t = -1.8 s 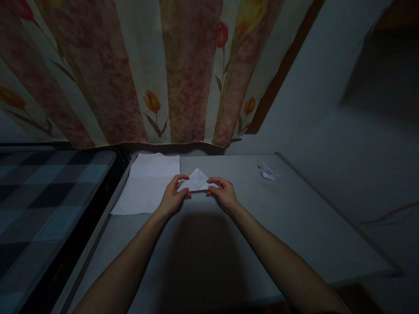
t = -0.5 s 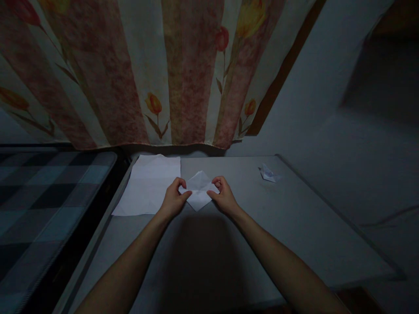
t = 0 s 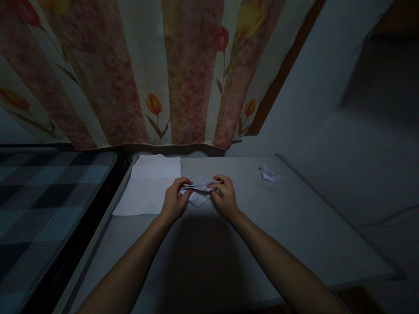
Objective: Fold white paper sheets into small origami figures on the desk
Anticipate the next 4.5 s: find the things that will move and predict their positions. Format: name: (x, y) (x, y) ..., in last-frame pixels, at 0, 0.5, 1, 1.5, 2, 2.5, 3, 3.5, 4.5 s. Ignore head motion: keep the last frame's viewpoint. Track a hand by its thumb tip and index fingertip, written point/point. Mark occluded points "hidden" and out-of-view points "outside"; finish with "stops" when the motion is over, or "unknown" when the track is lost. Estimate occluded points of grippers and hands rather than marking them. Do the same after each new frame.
creased white origami paper sheet: (200, 190) (202, 191) (198, 180) (199, 182) (207, 186) (199, 187) (199, 189) (200, 185) (204, 192)
left hand: (190, 189)/(189, 184) (194, 191)/(193, 187) (190, 184)/(183, 172) (189, 183)/(184, 174) (203, 201)/(197, 181) (180, 188)/(186, 183) (186, 195)/(189, 193) (184, 196)/(187, 192) (189, 198)/(193, 184)
right hand: (211, 188)/(208, 189) (213, 187)/(211, 187) (205, 194)/(204, 180) (211, 185)/(204, 182) (205, 191)/(204, 184) (219, 191)/(207, 186) (212, 195)/(209, 187) (217, 193)/(213, 195) (218, 192)/(219, 191)

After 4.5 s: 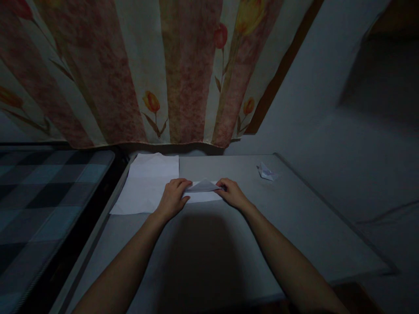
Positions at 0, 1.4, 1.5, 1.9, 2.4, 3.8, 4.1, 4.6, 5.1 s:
creased white origami paper sheet: (202, 190) (203, 180) (204, 182) (207, 185) (209, 182) (169, 187) (158, 188) (146, 181) (144, 183)
left hand: (188, 196)/(191, 182) (183, 183)/(175, 167) (180, 184)/(172, 164) (183, 191)/(187, 181) (181, 196)/(192, 188) (134, 152)/(129, 147) (148, 158)/(139, 145) (168, 188)/(161, 176) (168, 199)/(159, 183)
right hand: (216, 190)/(217, 189) (223, 178)/(221, 170) (223, 178)/(221, 169) (226, 180)/(223, 170) (228, 180)/(224, 171) (202, 193)/(203, 172) (186, 193)/(184, 180) (164, 181)/(162, 175) (180, 166)/(183, 159)

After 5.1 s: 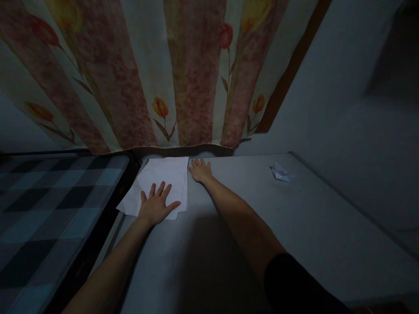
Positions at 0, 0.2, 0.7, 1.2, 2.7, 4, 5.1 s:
small white origami boat: (281, 174) (281, 174) (269, 177) (208, 197) (209, 190) (206, 188) (208, 193)
left hand: (178, 202)/(169, 185) (178, 201)/(169, 185) (187, 187)/(182, 179) (201, 198)/(201, 198) (205, 194)/(203, 199) (204, 193)/(201, 187) (202, 193)/(203, 182)
right hand: (189, 168)/(192, 161) (204, 184)/(202, 175) (277, 180)/(273, 178) (216, 198)/(209, 191) (212, 194)/(207, 189) (215, 189)/(214, 186) (215, 189)/(213, 183)

